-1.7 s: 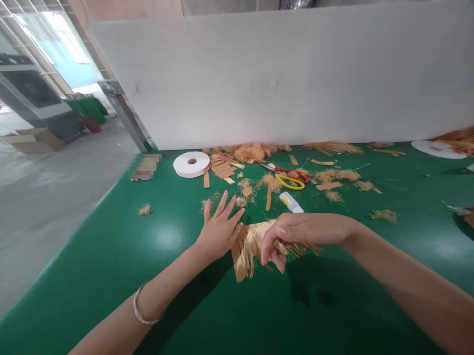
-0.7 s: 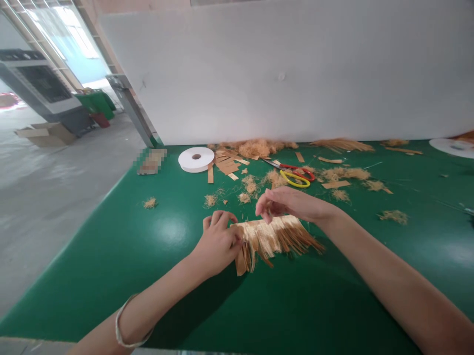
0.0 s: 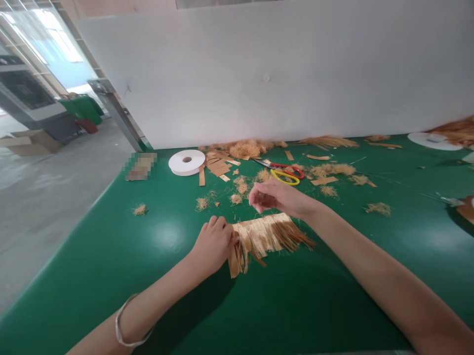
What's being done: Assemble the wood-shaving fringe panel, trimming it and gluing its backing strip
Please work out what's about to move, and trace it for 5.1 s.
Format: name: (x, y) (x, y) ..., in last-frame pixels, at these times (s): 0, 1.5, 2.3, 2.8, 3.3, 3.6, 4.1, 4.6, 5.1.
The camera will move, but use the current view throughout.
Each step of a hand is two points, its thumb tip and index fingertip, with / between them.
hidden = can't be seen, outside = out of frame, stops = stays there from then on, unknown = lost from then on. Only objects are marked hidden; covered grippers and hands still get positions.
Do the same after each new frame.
tan wood-shaving fringe panel: (264, 236) (260, 248) (264, 242) (259, 243) (260, 244) (262, 242) (257, 246) (262, 244) (261, 243)
left hand: (234, 235)/(230, 238) (231, 240)/(231, 241) (245, 243)/(245, 220) stops
right hand: (254, 183)/(252, 205) (237, 227)/(245, 230) (267, 195)/(259, 186) (263, 240)/(280, 255) (259, 233)/(271, 238) (243, 214)/(236, 220) (245, 211)/(249, 237) (240, 203)/(242, 217) (257, 206)/(268, 209)

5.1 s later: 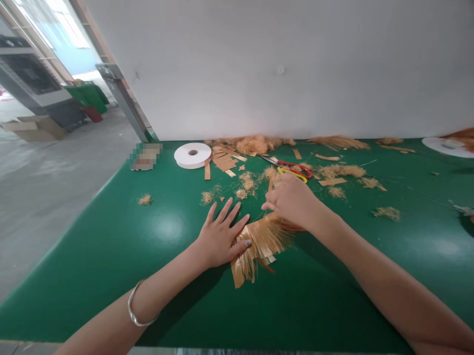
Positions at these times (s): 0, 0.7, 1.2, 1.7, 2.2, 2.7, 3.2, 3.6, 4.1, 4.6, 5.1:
red and yellow scissors: (287, 169) (287, 169) (287, 169) (287, 169) (287, 169) (287, 169) (287, 169) (287, 169) (284, 161) (300, 144) (294, 144)
right hand: (264, 203)/(275, 206) (288, 161)/(290, 181) (260, 190)/(249, 184) (241, 219)/(263, 225) (256, 213)/(272, 216) (254, 206)/(262, 214) (302, 154)/(306, 164) unknown

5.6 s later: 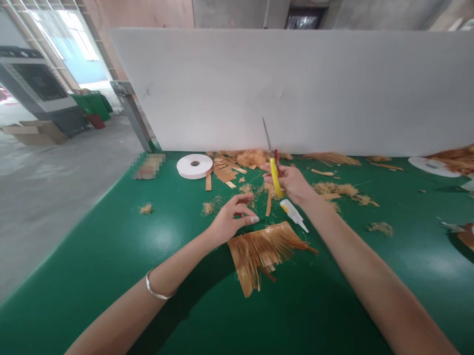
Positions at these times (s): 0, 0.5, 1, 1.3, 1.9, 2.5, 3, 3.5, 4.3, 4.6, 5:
red and yellow scissors: (273, 166) (255, 180) (283, 166) (300, 204) (289, 236) (283, 236) (282, 236) (283, 236) (294, 228) (301, 198) (260, 177)
left hand: (258, 219)/(257, 222) (273, 237)/(275, 237) (256, 220)/(255, 223) (247, 215)/(246, 219) (250, 214)/(246, 221) (252, 217)/(248, 224) (252, 217)/(247, 224) (252, 217)/(248, 224) (247, 211)/(243, 217) (240, 200)/(235, 206) (259, 193)/(255, 196)
right hand: (263, 178)/(263, 169) (252, 193)/(250, 188) (277, 180)/(279, 171) (305, 212)/(302, 206) (301, 241)/(295, 240) (294, 242)/(286, 237) (294, 242)/(286, 237) (292, 242)/(284, 236) (305, 235)/(301, 236) (303, 205)/(304, 204) (264, 179)/(264, 179)

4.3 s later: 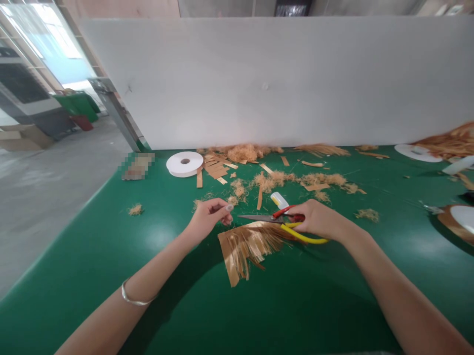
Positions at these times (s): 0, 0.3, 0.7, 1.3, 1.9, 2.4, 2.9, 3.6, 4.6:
red and yellow scissors: (280, 221) (286, 191) (247, 173) (252, 176) stops
loop of thin pale thread: hidden hidden hidden hidden hidden hidden (215, 195) hidden (174, 206)
left hand: (234, 207)/(231, 213) (227, 196)/(223, 202) (247, 188)/(244, 191) (262, 189)/(251, 177) (236, 182)/(230, 182) (232, 184)/(230, 187) (219, 182)/(219, 188) (197, 193)/(203, 172) (212, 173)/(217, 165)
right hand: (293, 227)/(290, 228) (291, 198)/(293, 197) (254, 174)/(253, 174) (255, 170)/(244, 170) (242, 195)/(231, 179) (240, 192)/(229, 182) (267, 179)/(266, 174) (245, 195)/(240, 187) (235, 237)/(236, 228)

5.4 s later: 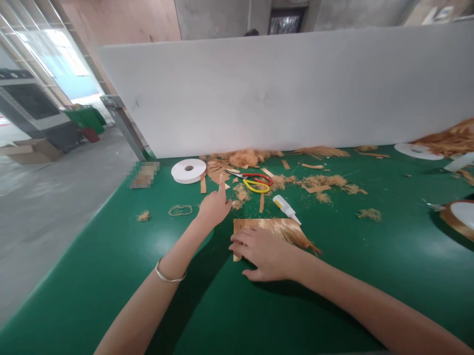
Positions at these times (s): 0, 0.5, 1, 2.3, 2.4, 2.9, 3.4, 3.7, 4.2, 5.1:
tan wood-shaving fringe panel: (274, 232) (276, 232) (273, 238) (269, 242) (269, 242) (269, 246) stops
left hand: (229, 201)/(223, 179) (236, 230)/(249, 226) (247, 237)/(248, 229) (248, 241)/(247, 235) stops
right hand: (243, 268)/(234, 250) (247, 248)/(242, 253) (253, 233)/(248, 228) (255, 233)/(258, 240) (257, 230)/(259, 239) (266, 218)/(268, 223) (263, 227)/(256, 225) (257, 231)/(258, 236) (258, 223)/(253, 226) (262, 223)/(262, 230)

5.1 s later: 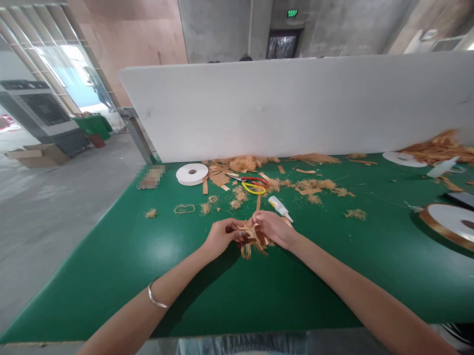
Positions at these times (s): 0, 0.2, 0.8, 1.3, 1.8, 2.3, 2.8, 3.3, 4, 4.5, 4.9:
red and yellow scissors: (250, 184) (250, 184) (250, 184) (250, 184) (250, 184) (250, 184) (248, 182) (262, 193) (256, 217) (255, 217) (257, 192)
left hand: (246, 233)/(244, 229) (246, 232)/(243, 228) (246, 231)/(243, 229) (246, 232)/(242, 229) (247, 231)/(242, 227) (246, 230)/(241, 227) (240, 225)/(235, 221) (237, 219)/(230, 215) (233, 218)/(222, 211) stops
right hand: (256, 217)/(256, 223) (256, 221)/(258, 227) (251, 226)/(252, 233) (258, 219)/(260, 222) (268, 208)/(271, 210) (270, 196)/(269, 197) (251, 183)/(252, 180) (261, 203)/(265, 192) (262, 222)/(260, 215) (263, 222)/(265, 217) (259, 194)/(266, 197)

